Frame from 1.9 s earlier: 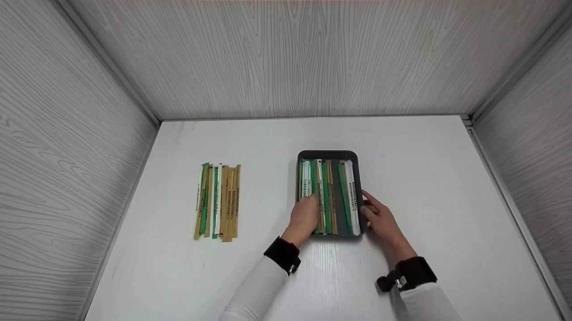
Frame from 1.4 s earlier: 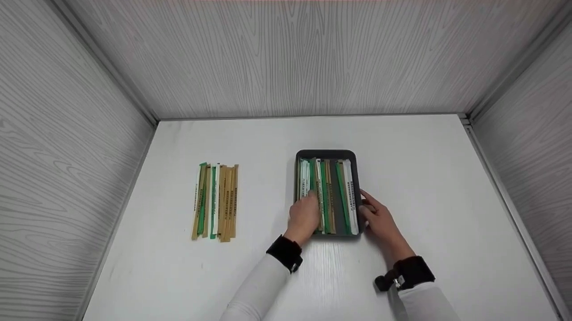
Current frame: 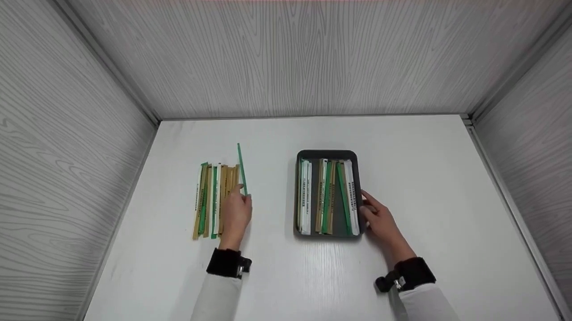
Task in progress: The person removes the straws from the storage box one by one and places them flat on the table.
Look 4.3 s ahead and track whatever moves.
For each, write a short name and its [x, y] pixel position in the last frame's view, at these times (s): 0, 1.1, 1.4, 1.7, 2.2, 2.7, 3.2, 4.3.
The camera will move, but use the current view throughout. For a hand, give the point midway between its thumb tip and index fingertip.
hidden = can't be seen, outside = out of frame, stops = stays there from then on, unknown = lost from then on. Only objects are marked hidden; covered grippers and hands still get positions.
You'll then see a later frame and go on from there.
green wrapped straw: [244, 181] [229, 200] stops
tan paper-wrapped straw: [320, 196] [320, 196] [320, 196] [320, 196] [320, 196] [315, 194] [318, 192] [257, 178]
left hand: [243, 185] [225, 202] [248, 194] [292, 193] [315, 201] [314, 204] [314, 199] [252, 188]

